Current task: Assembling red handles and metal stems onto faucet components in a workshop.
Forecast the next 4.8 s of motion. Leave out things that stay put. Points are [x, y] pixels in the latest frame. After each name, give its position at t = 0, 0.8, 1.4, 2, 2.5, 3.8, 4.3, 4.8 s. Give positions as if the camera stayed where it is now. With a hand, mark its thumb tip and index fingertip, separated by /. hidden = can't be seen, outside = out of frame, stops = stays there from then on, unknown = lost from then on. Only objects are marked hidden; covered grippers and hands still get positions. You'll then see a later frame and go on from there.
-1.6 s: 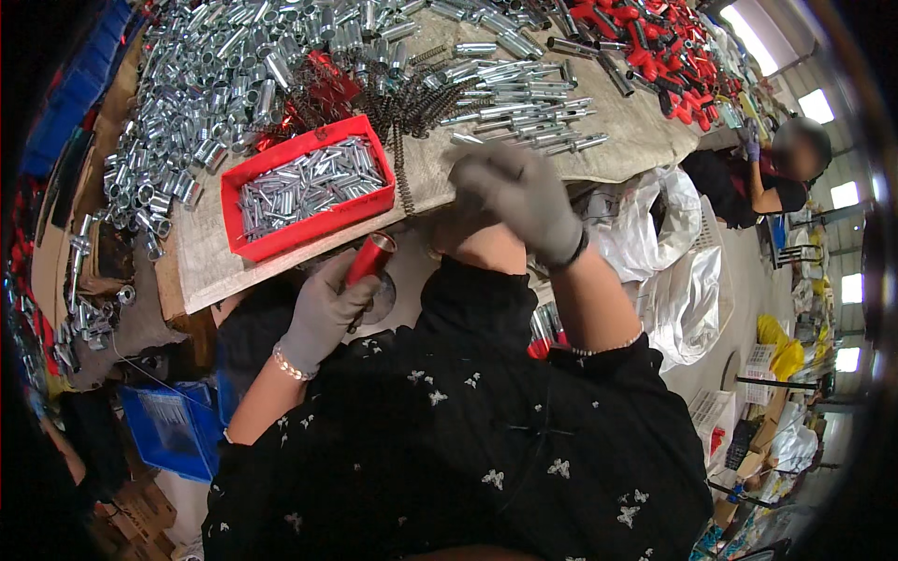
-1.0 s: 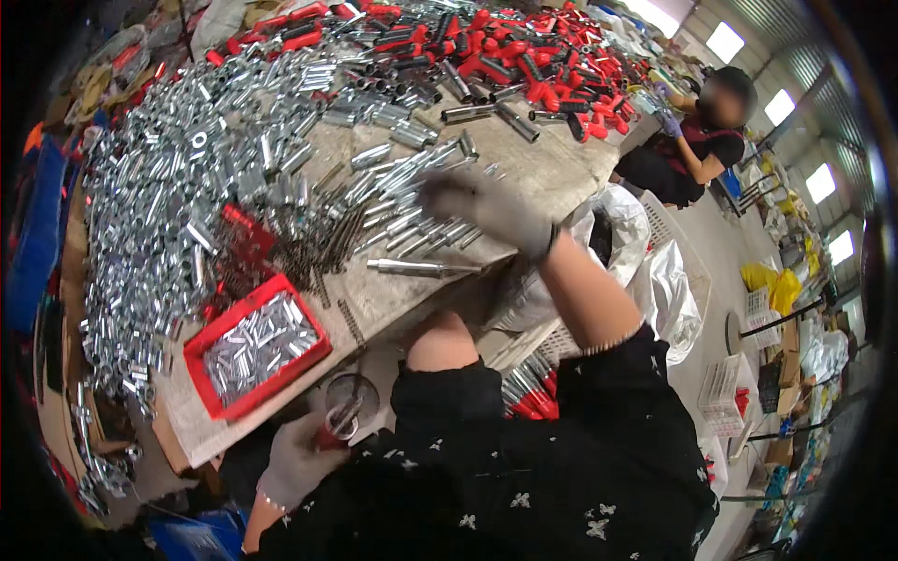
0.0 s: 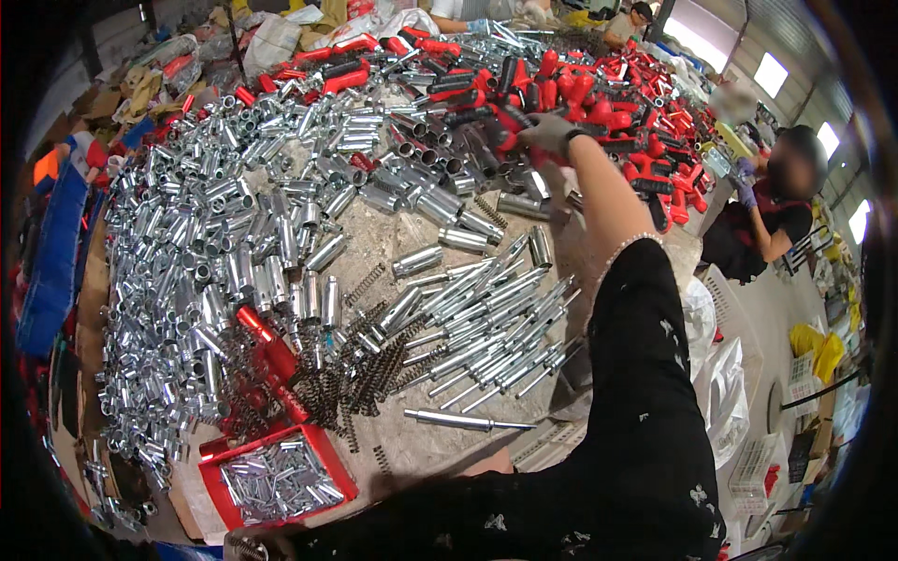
steel barrel with red sleeve: [282, 552] [333, 552] outside outside outside outside outside outside
red and black pistol-grip handle: [514, 123] [332, 525] outside outside outside outside outside outside
left hand: [258, 512]/[279, 494] outside/[328, 533] outside outside outside outside/[353, 560] outside outside/[363, 559]
right hand: [518, 139]/[521, 127] [309, 543]/[309, 473] outside outside/[335, 537] outside outside/[345, 552] outside outside

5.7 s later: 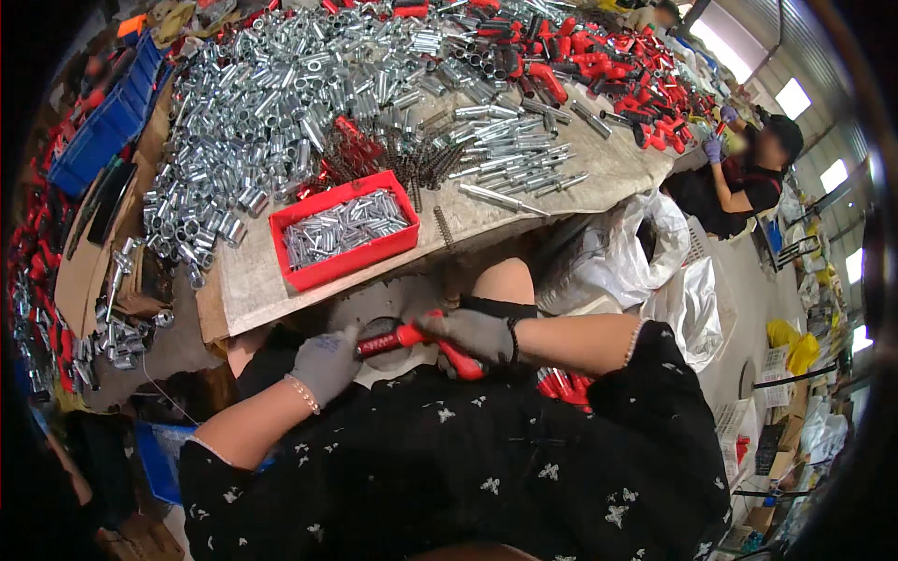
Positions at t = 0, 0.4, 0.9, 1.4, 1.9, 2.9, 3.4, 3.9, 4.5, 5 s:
steel barrel with red sleeve: [376, 344] [310, 332] [253, 339] [219, 369] [233, 339] [279, 353] [314, 355] [311, 359] [328, 349] [325, 353]
red and black pistol-grip handle: [442, 341] [214, 357] [200, 406] [175, 428] [171, 386] [205, 403] [220, 391] [228, 408] [228, 396] [232, 393]
silver metal nozzle: hidden hidden hidden hidden hidden [345, 314] [386, 332] [391, 322] stops
dark coil spring: [443, 227] [443, 216] hidden hidden hidden [448, 196] stops
left hand: [359, 364]/[358, 337] [304, 328]/[329, 304] [237, 332]/[264, 306] [200, 360]/[218, 334] [215, 338]/[241, 308] [269, 350]/[293, 320] [347, 368]/[338, 341] [341, 368]/[328, 339] [330, 361]/[321, 336] [310, 356]/[320, 335]
right hand: [422, 318]/[435, 355] [442, 227]/[450, 211] [375, 181]/[377, 161] [251, 193]/[241, 176] [355, 80]/[341, 73] [361, 300]/[348, 306] [371, 353]/[355, 304] [392, 337]/[384, 313] [387, 328]/[379, 298] [386, 330]/[377, 291]

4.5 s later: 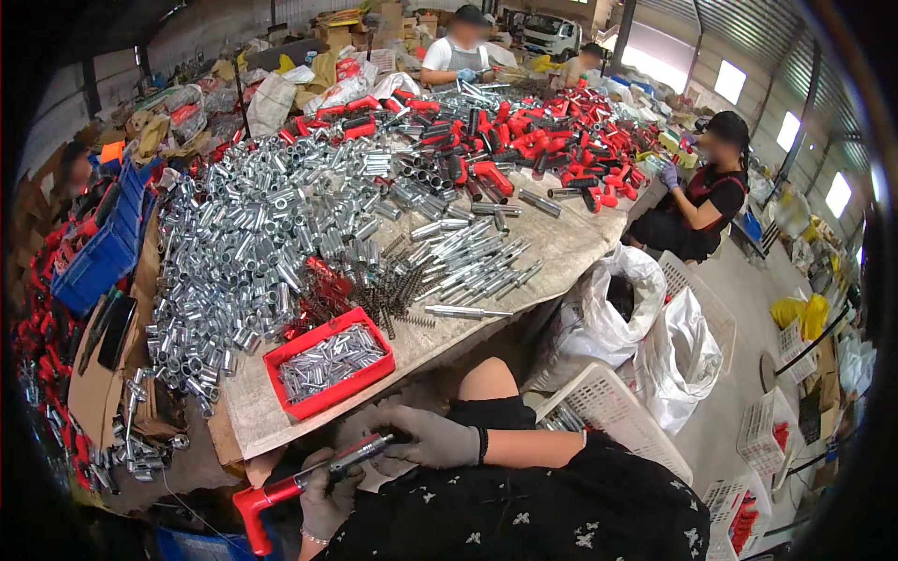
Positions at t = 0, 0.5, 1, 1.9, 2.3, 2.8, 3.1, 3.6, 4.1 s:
steel barrel with red sleeve: [334, 466] [332, 469] [334, 470] [428, 464] [406, 437] [400, 438] [402, 439] [392, 438] [381, 447]
red and black pistol-grip handle: [250, 509] [253, 507] [254, 506] [377, 476] [434, 418] [436, 421] [433, 422] [430, 419] [398, 430]
silver metal nozzle: [384, 440] [389, 442] [391, 442] [488, 439] [378, 449] [380, 453] [385, 454] [374, 455] [371, 457]
left hand: [338, 476]/[327, 456] [319, 473]/[326, 454] [323, 473]/[331, 455] [384, 465]/[375, 459] [352, 443]/[345, 434] [333, 429]/[331, 428] [340, 429]/[336, 426] [340, 428]/[335, 426] [351, 434]/[345, 428]
right hand: [382, 444]/[370, 419] [382, 445]/[366, 414] [390, 454]/[370, 417] [421, 397]/[402, 414] [430, 428]/[428, 416] [413, 422]/[426, 425] [415, 424]/[425, 429] [410, 426]/[414, 425] [410, 443]/[402, 431]

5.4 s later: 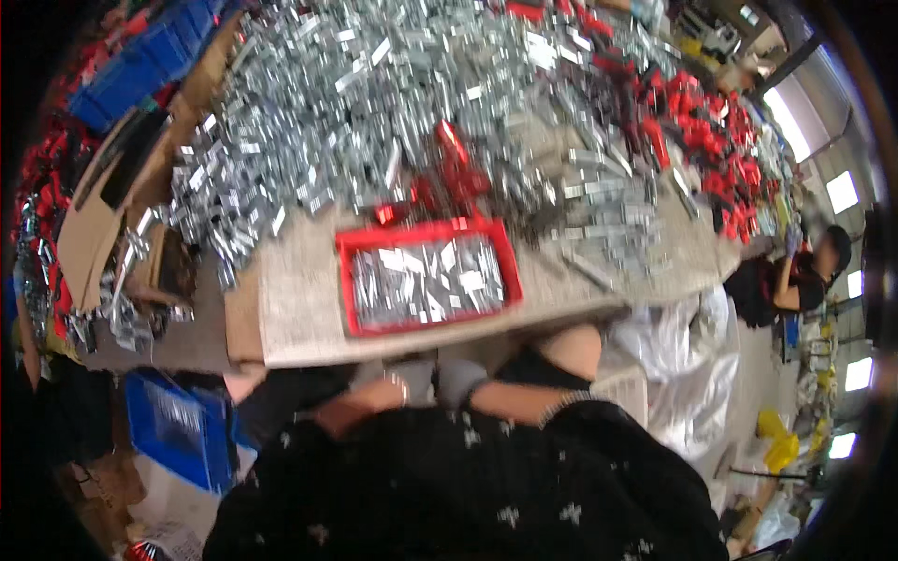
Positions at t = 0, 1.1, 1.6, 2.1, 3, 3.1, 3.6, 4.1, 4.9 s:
red and black pistol-grip handle: hidden [665, 491] [538, 497] hidden hidden hidden hidden hidden hidden
long silver stem rod: [592, 273] [592, 273] [592, 273] [583, 263] [524, 254] [486, 285] [403, 362] [253, 311] [387, 396]
short silver metal sleeve: hidden hidden hidden hidden [345, 169] [332, 211] [388, 355] [202, 298] [344, 413]
left hand: [436, 383]/[433, 367] [480, 388]/[496, 349] [447, 396]/[450, 366] [437, 406]/[443, 380] [332, 196]/[327, 171] [336, 230]/[328, 195] [366, 359]/[387, 321] [187, 275]/[192, 239] [361, 417]/[353, 410]
right hand: [436, 379]/[439, 370] [653, 509]/[661, 487] [528, 481]/[532, 474] [607, 282]/[614, 271] [622, 270]/[596, 251] [607, 290]/[574, 268] [423, 407]/[416, 389] [401, 363]/[373, 339] [501, 131]/[500, 121]

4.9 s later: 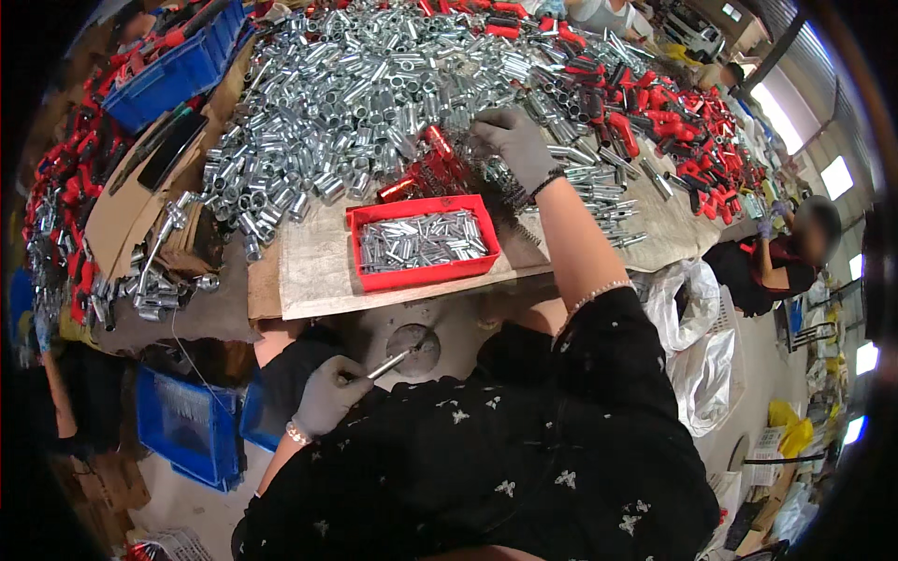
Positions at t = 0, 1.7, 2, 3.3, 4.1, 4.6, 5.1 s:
long silver stem rod: [390, 363] [426, 339] [424, 369] hidden hidden hidden hidden
short silver metal sleeve: [351, 380] [393, 363] hidden hidden hidden hidden hidden
dark coil spring: [477, 147] [439, 332] hidden hidden hidden hidden hidden
dark steel tube: [655, 178] [550, 284] [475, 342] [398, 339] [409, 357] [412, 358] [387, 340]
left hand: [367, 382]/[359, 378] [403, 348]/[404, 343] [412, 369]/[409, 361] [393, 362]/[400, 355] [405, 384]/[399, 361] [410, 388]/[398, 360] [378, 360]/[382, 347]
right hand: [475, 132]/[475, 125] [579, 277]/[573, 259] [503, 324]/[495, 318] [437, 237]/[433, 227] [423, 361]/[420, 338] [411, 367]/[415, 343] [436, 123]/[453, 117]

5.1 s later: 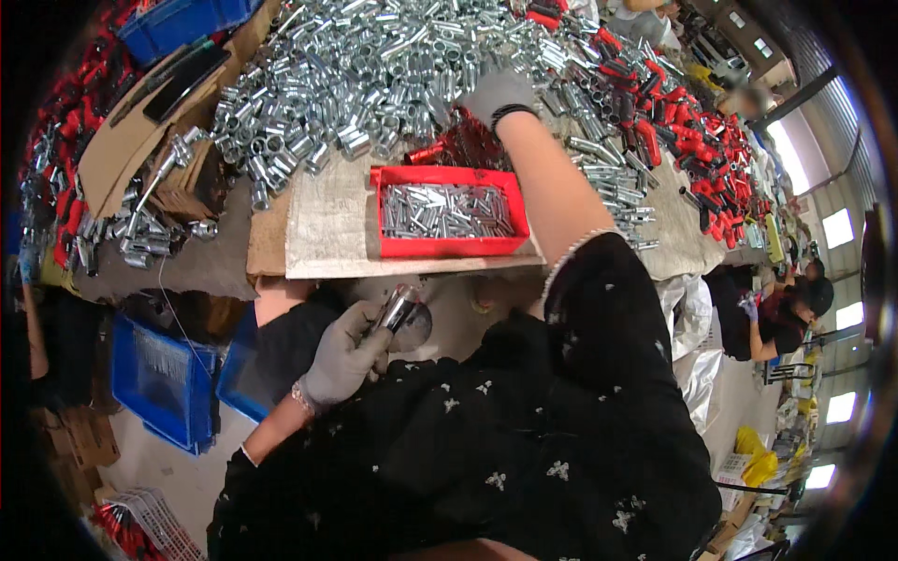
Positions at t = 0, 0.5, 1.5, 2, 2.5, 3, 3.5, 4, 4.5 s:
dark coil spring: hidden hidden [561, 229] [519, 315] [490, 315] [461, 314] [432, 313] hidden hidden
shiny red sleeve: [470, 121] [503, 198] [469, 286] [476, 321] [360, 319] [376, 316] [398, 335] [409, 376] [421, 353]
red and black pistol-grip handle: [647, 140] [647, 140] [647, 140] [647, 140] [643, 137] [637, 155] [492, 284] [487, 321] [495, 341]
left hand: [385, 333]/[389, 319] [394, 331]/[394, 316] [484, 306]/[469, 288] [495, 342]/[486, 311] [376, 336]/[384, 303] [382, 326]/[393, 292] [407, 358]/[399, 321] [399, 394]/[412, 393] [417, 379]/[416, 342]
right hand: [472, 95]/[490, 92] [510, 207]/[503, 175] [559, 222]/[572, 207] [534, 324]/[529, 307] [650, 137]/[669, 132] [626, 162]/[631, 146] [497, 306]/[496, 264] [495, 340]/[468, 344] [497, 368]/[484, 338]

